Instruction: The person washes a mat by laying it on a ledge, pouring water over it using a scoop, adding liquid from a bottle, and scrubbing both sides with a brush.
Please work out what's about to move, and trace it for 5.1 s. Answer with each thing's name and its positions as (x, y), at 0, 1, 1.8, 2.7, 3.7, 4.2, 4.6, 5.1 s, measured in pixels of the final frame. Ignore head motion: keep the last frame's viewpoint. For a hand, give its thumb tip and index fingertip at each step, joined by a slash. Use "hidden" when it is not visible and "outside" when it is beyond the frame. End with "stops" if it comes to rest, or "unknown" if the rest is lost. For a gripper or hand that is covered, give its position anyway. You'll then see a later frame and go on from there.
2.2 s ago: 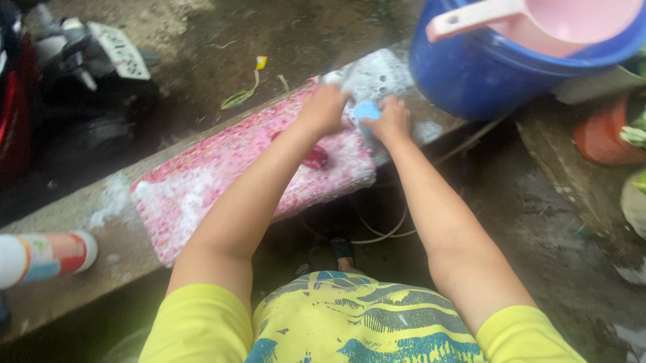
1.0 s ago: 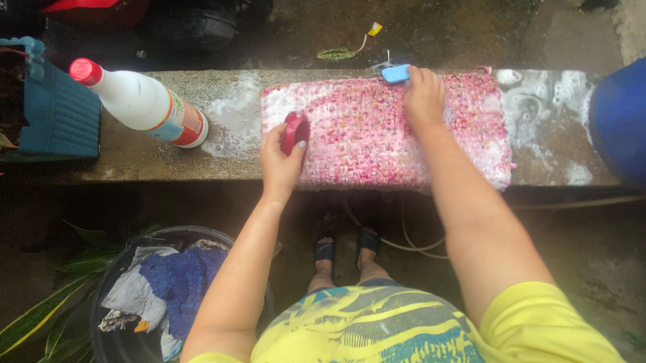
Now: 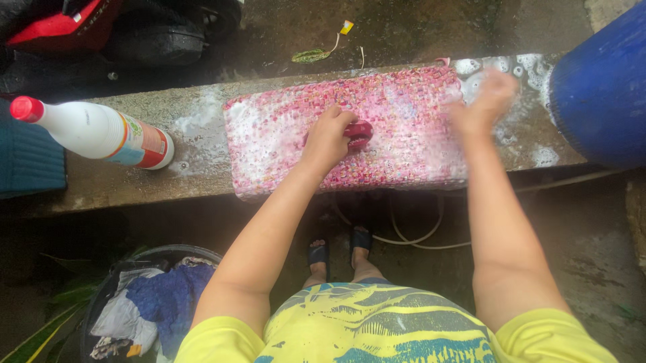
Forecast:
red scrub brush: (351, 135) (263, 120) (230, 96) (219, 77) (360, 58) (374, 58) (458, 65) (442, 92)
left hand: (346, 135)/(354, 120) (275, 167)/(248, 148) (257, 174)/(248, 165) (257, 173)/(246, 165) (256, 148)/(242, 128) (262, 149)/(247, 129) (260, 146)/(243, 123) (260, 141)/(244, 120)
right hand: (453, 99)/(490, 74) (265, 138)/(259, 115) (221, 105)/(224, 93) (216, 91)/(216, 65) (357, 62)/(363, 48) (377, 60)/(382, 46) (443, 66)/(459, 46) (430, 92)/(443, 81)

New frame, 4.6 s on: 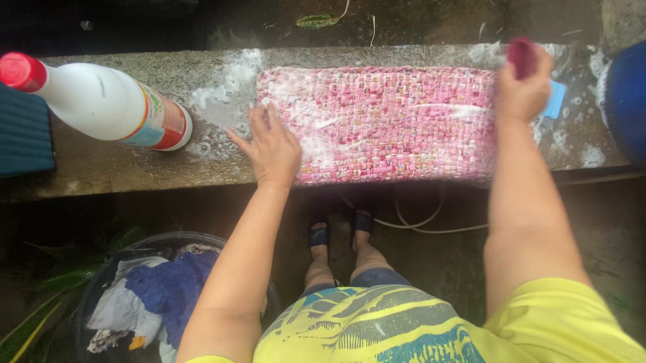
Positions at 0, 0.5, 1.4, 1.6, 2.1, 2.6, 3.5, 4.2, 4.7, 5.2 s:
red scrub brush: (521, 58) (499, 88) (511, 142) (514, 68) (500, 72) (461, 83) (363, 119) (302, 98) (290, 96) (334, 75)
left hand: (285, 133)/(268, 106) (285, 127)/(268, 102) (476, 162)/(464, 104) (478, 164)/(466, 104) (475, 164)/(461, 103) (411, 162)/(399, 118) (301, 157)/(282, 136) (297, 158)/(295, 159) (299, 154)/(295, 151) (330, 103)/(323, 76)
right hand: (502, 58)/(525, 36) (486, 87)/(501, 75) (501, 150)/(519, 124) (500, 73)/(517, 57) (489, 77)/(503, 68) (448, 92)/(460, 77) (360, 134)/(360, 117) (303, 114)/(302, 97) (290, 109)/(297, 81) (329, 94)/(330, 69)

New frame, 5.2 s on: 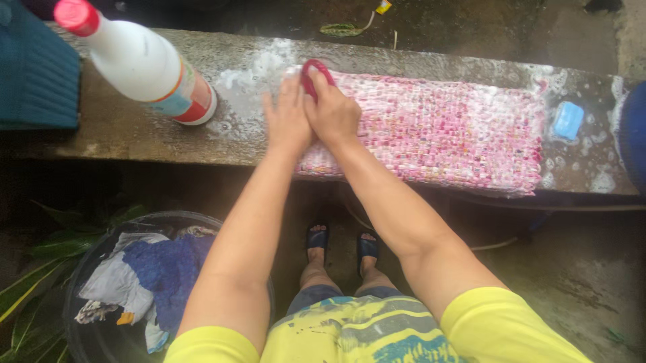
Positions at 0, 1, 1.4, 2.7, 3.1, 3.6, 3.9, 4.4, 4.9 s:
pink woven mat: (414, 131) (414, 131) (414, 131) (414, 131) (414, 131) (414, 131) (414, 131) (414, 131) (434, 151)
red scrub brush: (316, 80) (406, 49) (547, 67) (417, 113) (489, 80) (543, 62) (542, 63) (560, 116) outside
left hand: (311, 108)/(306, 80) (308, 111)/(298, 79) (310, 110)/(300, 79) (319, 106)/(310, 78) (315, 109)/(304, 81) (310, 111)/(299, 82) (310, 109)/(300, 83) (302, 106)/(294, 77) (303, 95)/(302, 84)
right hand: (310, 98)/(313, 74) (386, 73)/(389, 72) (507, 66)/(518, 56) (355, 133)/(361, 114) (405, 94)/(416, 78) (491, 75)/(490, 73) (453, 94)/(463, 76) (430, 128)/(443, 104) (536, 133)/(568, 115)

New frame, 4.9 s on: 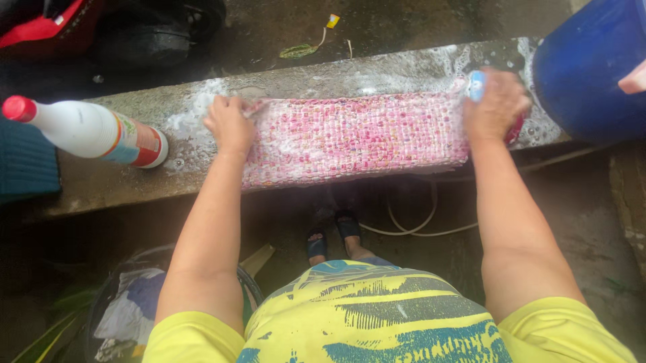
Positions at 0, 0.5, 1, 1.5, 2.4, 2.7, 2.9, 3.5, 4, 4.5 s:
pink woven mat: (355, 139) (349, 138) (339, 80) (326, 0) (329, 110) (334, 109) stops
pink plastic water scoop: (635, 79) hidden hidden hidden hidden hidden outside outside outside (320, 25)
left hand: (250, 116)/(247, 107) (237, 112)/(242, 105) unknown
right hand: (473, 102)/(495, 79) (437, 101)/(440, 94) unknown

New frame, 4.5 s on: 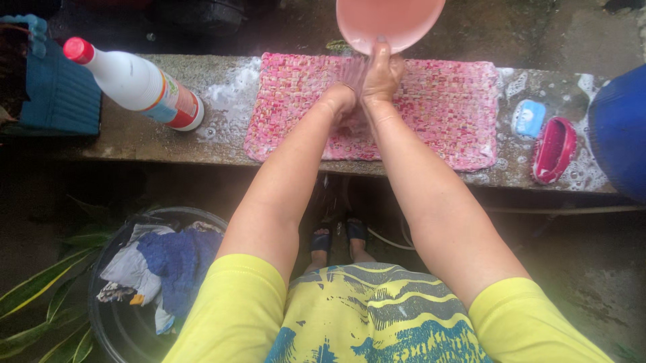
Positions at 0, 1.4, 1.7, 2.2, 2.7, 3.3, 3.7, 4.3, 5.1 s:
blue soap bar: (528, 118) (528, 118) (528, 118) (528, 118) (528, 118) hidden hidden (459, 99) (310, 118)
white bottle with red cap: (138, 86) (138, 86) (138, 86) (143, 81) (307, 87) (295, 76) (351, 68) (241, 51) (169, 95)
left hand: (361, 109)/(363, 107) (334, 91)/(313, 73) (280, 97)/(228, 103) (189, 86)/(119, 93) (303, 107)/(305, 61) (291, 87)/(307, 49) (339, 81)/(360, 39) (277, 94)/(219, 47) (290, 132)/(286, 109)

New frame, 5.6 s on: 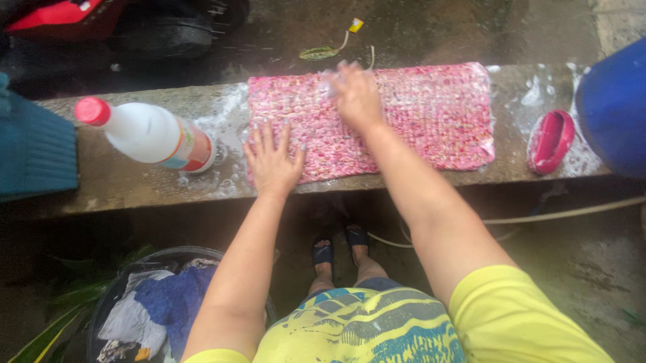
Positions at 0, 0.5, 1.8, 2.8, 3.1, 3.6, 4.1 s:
blue soap bar: (341, 81) (335, 138) hidden (473, 123) stops
beige water hose: (545, 217) (545, 217) (545, 217) (513, 217) (526, 221) (547, 214) (540, 232)
left hand: (302, 148)/(285, 122) (302, 146)/(283, 122) (301, 139)/(280, 114) (424, 172)/(423, 136) stops
right hand: (349, 89)/(343, 76) (334, 138)/(338, 126) (426, 131)/(419, 111) (626, 179)/(630, 174) outside outside outside

